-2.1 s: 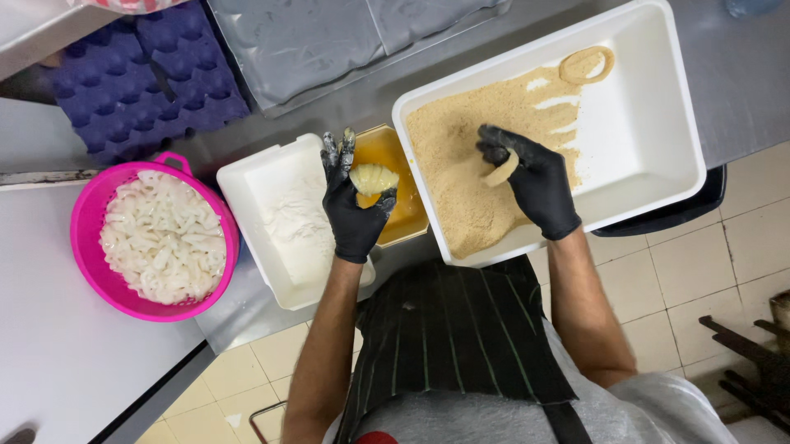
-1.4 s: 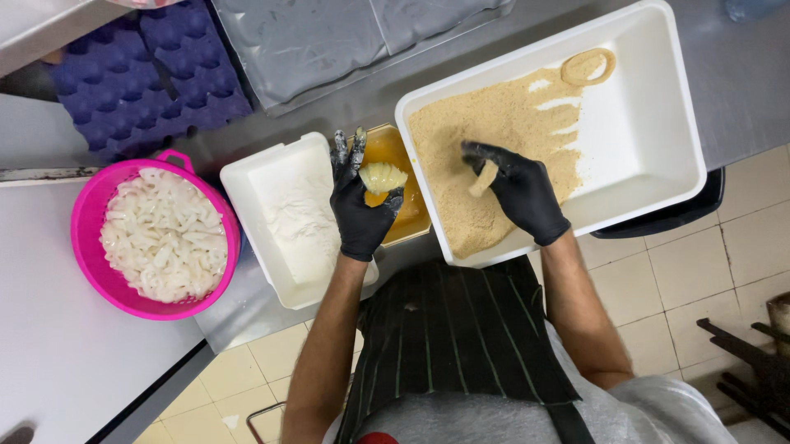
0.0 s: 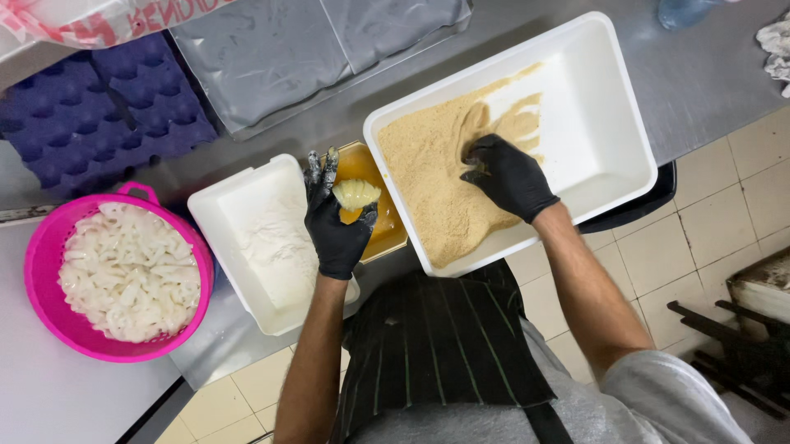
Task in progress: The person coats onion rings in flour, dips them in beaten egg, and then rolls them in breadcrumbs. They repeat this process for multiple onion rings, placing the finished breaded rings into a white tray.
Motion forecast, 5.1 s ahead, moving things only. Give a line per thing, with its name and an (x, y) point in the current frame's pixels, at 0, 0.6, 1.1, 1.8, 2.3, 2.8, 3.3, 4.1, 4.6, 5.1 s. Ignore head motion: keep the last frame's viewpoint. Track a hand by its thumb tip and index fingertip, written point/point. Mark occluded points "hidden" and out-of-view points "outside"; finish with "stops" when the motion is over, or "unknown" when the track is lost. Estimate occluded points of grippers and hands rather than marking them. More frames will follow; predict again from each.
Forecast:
large breaded ring: (476, 133) (505, 152) (557, 82) stops
small breaded ring: (535, 81) (535, 81) (535, 81) (487, 140) (498, 138) (547, 75) stops
breaded ring: hidden hidden hidden hidden hidden hidden hidden (443, 174) (435, 190) (449, 178)
left hand: (376, 199)/(355, 180) (376, 202)/(357, 183) (375, 201)/(341, 168) (377, 201)/(358, 184) stops
right hand: (467, 184)/(470, 168) (548, 128)/(485, 161) (571, 83)/(570, 89) (497, 144)/(489, 125) (496, 151)/(490, 120) (437, 200)/(448, 168) (431, 189)/(435, 161) (425, 209)/(428, 172) (435, 172)/(429, 191) (481, 143)/(433, 183)

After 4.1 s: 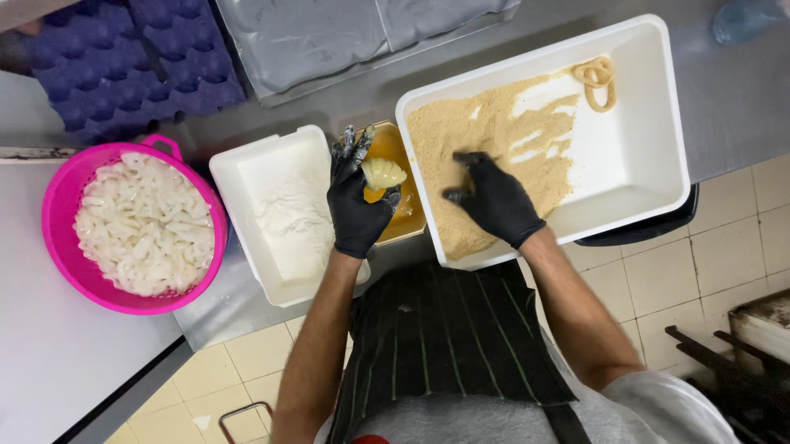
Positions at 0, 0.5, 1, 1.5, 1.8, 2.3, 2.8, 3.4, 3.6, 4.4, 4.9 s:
breaded ring: (469, 166) (461, 180) (479, 168) (468, 171) (469, 166) (463, 169) (483, 165) (471, 155) (465, 171) (470, 146) (466, 148)
right hand: (446, 200)/(454, 163) (464, 162)/(455, 181) (518, 136)/(463, 172) (499, 139)/(448, 172) (506, 134)/(459, 171) (508, 132)/(464, 190) (530, 138)/(462, 166) (445, 193)/(468, 168) (450, 198)/(459, 184) (487, 149)/(466, 171) (487, 151)/(464, 180)

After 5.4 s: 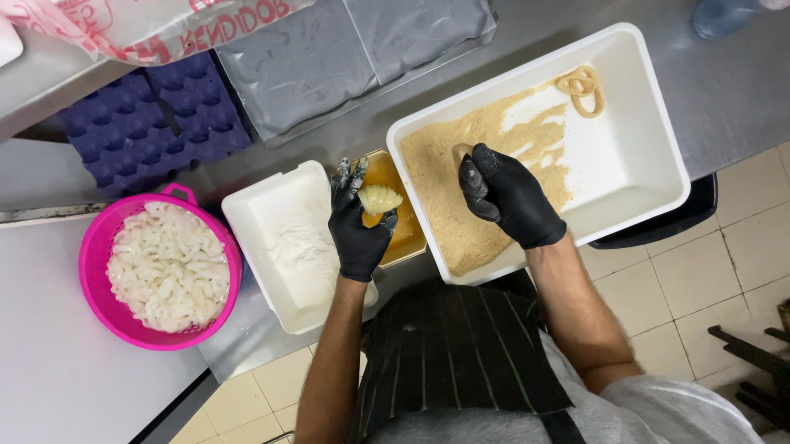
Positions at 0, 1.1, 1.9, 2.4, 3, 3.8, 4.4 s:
breaded ring: (463, 155) (470, 172) (467, 176) (475, 178) (447, 179) (455, 174) (465, 193)
right hand: (483, 154)/(462, 185) (519, 159)/(462, 175) (512, 159)/(451, 189) (517, 153)/(462, 187) (474, 190)/(508, 178) (463, 183)/(456, 201) (489, 179)/(458, 201)

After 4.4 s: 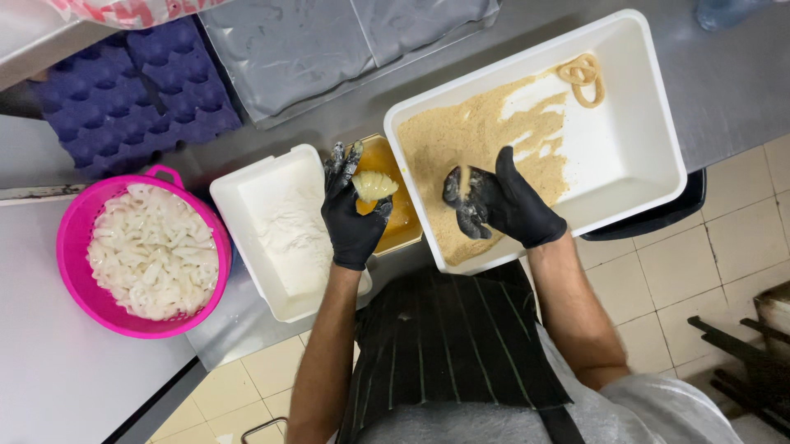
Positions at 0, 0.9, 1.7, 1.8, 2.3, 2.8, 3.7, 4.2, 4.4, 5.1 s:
bunch of egg-dipped rings: (374, 185) (335, 184) (463, 175) (459, 174) (379, 173) (376, 192) (382, 190) stops
breaded ring: (464, 180) hidden (555, 82) stops
breaded ring: hidden hidden hidden hidden hidden (452, 146) (456, 187) (462, 151) (462, 151) (458, 162)
left hand: (389, 194)/(372, 174) (352, 198)/(328, 169) (453, 212)/(440, 183) (452, 210)/(439, 180) (402, 206)/(389, 181) (396, 197)/(368, 171) (403, 199)/(384, 179) (404, 203)/(389, 185) (404, 199)/(383, 178) (399, 198)/(385, 182)
right hand: (490, 166)/(457, 188) (559, 101)/(536, 121) (513, 207)/(512, 184) (502, 211)/(509, 176) (451, 191)/(467, 147) (454, 173)/(467, 131) (450, 236)/(452, 211) (469, 235)/(495, 188) (459, 205)/(466, 173) (477, 153)/(468, 161)

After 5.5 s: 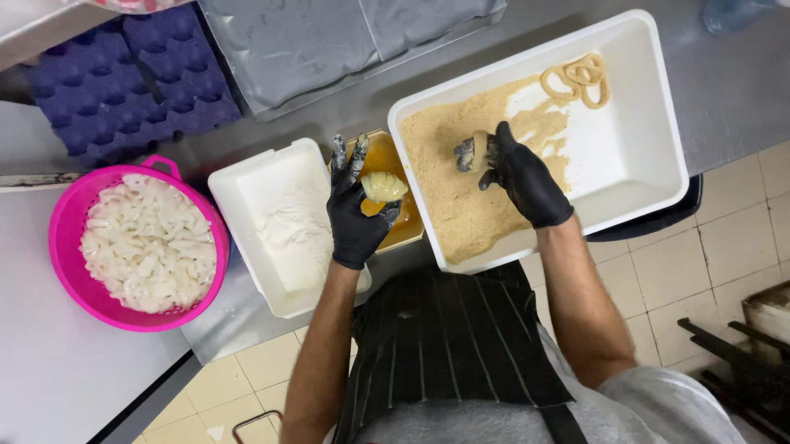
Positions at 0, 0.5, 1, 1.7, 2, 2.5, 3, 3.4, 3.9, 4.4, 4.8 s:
breaded ring: (479, 150) (468, 158) (467, 161) (475, 174) (480, 173) (464, 175) (496, 149) (464, 141) (451, 172) (462, 177) (473, 151)
right hand: (495, 125)/(463, 153) (506, 124)/(463, 151) (495, 142)/(452, 170) (510, 141)/(450, 168) (522, 135)/(477, 174) (489, 147)/(441, 157) (510, 128)/(482, 156) (452, 178)/(456, 153) (463, 167)/(453, 167) (448, 158)/(436, 170) (479, 154)/(461, 177)

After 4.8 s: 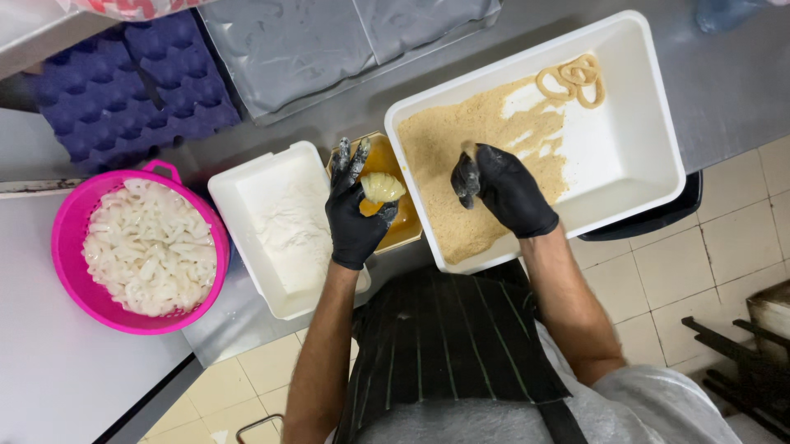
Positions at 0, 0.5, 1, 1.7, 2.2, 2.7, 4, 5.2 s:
breaded ring: (469, 152) (467, 153) (475, 146) (478, 164) (486, 179) (480, 160) (501, 140) (481, 177)
right hand: (475, 154)/(458, 177) (473, 158)/(457, 173) (481, 154)/(465, 171) (491, 150)/(458, 175) (477, 175)/(454, 181) (490, 168)/(465, 176) (530, 127)/(488, 148) (505, 135)/(457, 158)

